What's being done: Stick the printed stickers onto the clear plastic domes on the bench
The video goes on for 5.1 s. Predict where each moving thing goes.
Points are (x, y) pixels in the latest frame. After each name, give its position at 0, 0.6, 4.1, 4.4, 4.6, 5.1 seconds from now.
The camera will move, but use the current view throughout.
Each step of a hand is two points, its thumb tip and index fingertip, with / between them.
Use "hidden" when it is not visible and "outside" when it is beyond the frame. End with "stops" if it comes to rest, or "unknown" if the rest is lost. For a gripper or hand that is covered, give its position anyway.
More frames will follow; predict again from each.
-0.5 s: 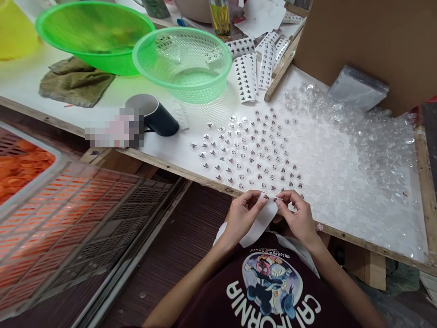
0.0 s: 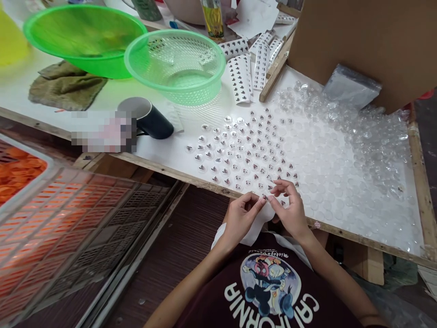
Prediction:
white sticker backing strip: (260, 220) (261, 214) (246, 167) (264, 205) (252, 218) (258, 206)
small printed sticker: (270, 190) (307, 201) hidden hidden hidden hidden
left hand: (265, 199)/(260, 208) (261, 200)/(259, 206) (238, 184)/(243, 189) unknown
right hand: (271, 197)/(274, 186) (309, 199)/(316, 192) (267, 182)/(267, 159) (266, 204)/(262, 203) (267, 194)/(266, 200) (271, 187)/(271, 189)

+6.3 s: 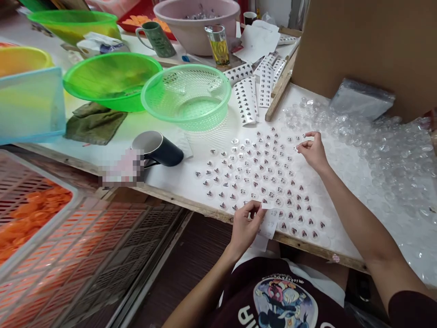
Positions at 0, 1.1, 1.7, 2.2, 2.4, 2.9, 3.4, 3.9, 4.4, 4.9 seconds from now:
white sticker backing strip: (268, 223) (269, 223) (249, 224) (250, 241) (246, 255) (246, 253) (245, 250) (246, 249) (262, 216) (264, 214)
small printed sticker: hidden hidden hidden hidden hidden hidden hidden (266, 194) (294, 162) (306, 140)
left hand: (265, 207)/(263, 215) (264, 208)/(263, 216) (254, 207)/(253, 204) (246, 204)/(253, 198) (255, 209)/(253, 215) (254, 206)/(252, 217) (256, 205)/(254, 215) (259, 204)/(254, 217) (259, 206)/(258, 215) (259, 205)/(258, 214)
right hand: (298, 146)/(307, 137) (298, 142)/(297, 143) (265, 186)/(261, 180) (260, 208)/(263, 210) (260, 207)/(263, 211) (264, 205)/(264, 206) (266, 205)/(267, 205) (268, 199)/(268, 195) (295, 160)/(303, 150) (308, 140)/(313, 129)

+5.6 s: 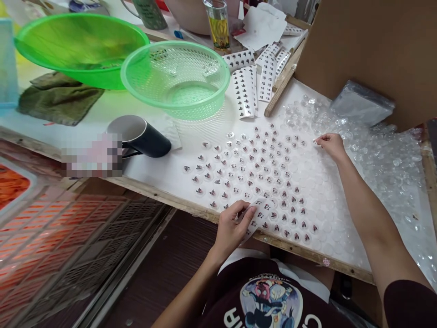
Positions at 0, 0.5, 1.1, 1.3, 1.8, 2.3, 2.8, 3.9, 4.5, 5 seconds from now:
white sticker backing strip: (257, 217) (258, 216) (251, 220) (252, 221) (254, 222) (254, 220) (255, 220) (255, 219) (253, 223) (253, 228)
small printed sticker: hidden hidden hidden hidden (264, 182) (313, 146) (314, 149) (313, 149) hidden hidden
left hand: (254, 209)/(251, 218) (253, 208)/(251, 217) (249, 205)/(247, 216) (250, 205)/(251, 206) (250, 205)/(250, 211) stops
right hand: (316, 142)/(317, 142) (313, 141)/(316, 141) (258, 204)/(261, 208) (261, 204)/(261, 207) (264, 195)/(266, 188) (312, 149)/(326, 138) (315, 149)/(323, 140) (324, 147)/(328, 144) (257, 206)/(260, 207) (267, 206)/(266, 208)

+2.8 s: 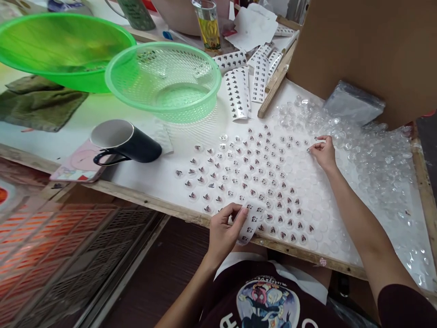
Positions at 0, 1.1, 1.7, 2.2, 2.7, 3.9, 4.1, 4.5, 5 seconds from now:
white sticker backing strip: (251, 223) (251, 223) (249, 227) (248, 232) (252, 231) (254, 229) (254, 229) (254, 232) (252, 243)
small printed sticker: hidden hidden hidden hidden (255, 205) (324, 147) (322, 148) hidden hidden
right hand: (310, 149)/(318, 140) (318, 147)/(322, 144) (252, 209)/(255, 210) (262, 208)/(261, 211) (259, 205)/(262, 192) (324, 147)/(332, 137) (322, 149)/(327, 137) (312, 144)/(313, 143) (294, 150)/(294, 150)

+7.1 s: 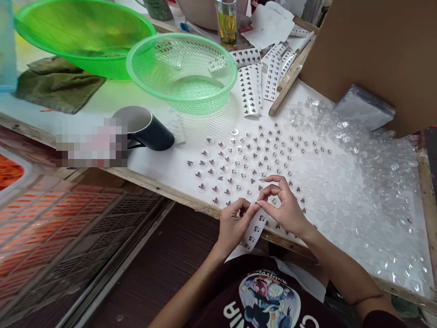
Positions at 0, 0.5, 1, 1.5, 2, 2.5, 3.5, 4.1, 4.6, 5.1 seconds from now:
white sticker backing strip: (255, 229) (257, 218) (257, 218) (257, 219) (258, 216) (252, 232) stops
small printed sticker: (257, 201) (301, 157) (296, 159) hidden hidden hidden hidden hidden hidden hidden
small printed sticker: hidden hidden hidden hidden hidden hidden (257, 198) (308, 158) (308, 154) hidden
right hand: (259, 203)/(264, 183) (303, 154)/(313, 145) (299, 157)/(300, 144) (295, 165)/(296, 167) (276, 181)/(278, 179) (263, 207)/(265, 212) (258, 198)/(262, 182) (309, 156)/(319, 148) (309, 153)/(313, 145) (310, 154)/(311, 155)

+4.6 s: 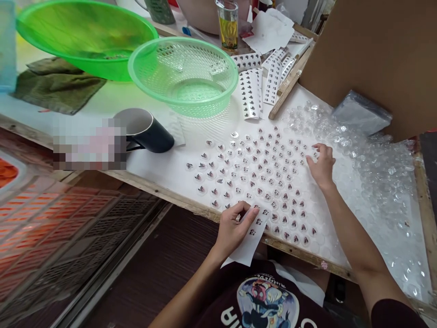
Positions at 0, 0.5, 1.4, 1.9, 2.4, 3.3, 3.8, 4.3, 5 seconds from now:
small printed sticker: hidden hidden hidden hidden (258, 205) (322, 160) (321, 158) hidden hidden
right hand: (309, 157)/(312, 149) (310, 157)/(310, 158) (259, 212)/(263, 213) (269, 209)/(266, 211) (261, 206)/(267, 191) (323, 158)/(330, 150) (322, 156)/(323, 159) (314, 162)/(317, 161) (264, 210)/(268, 216)

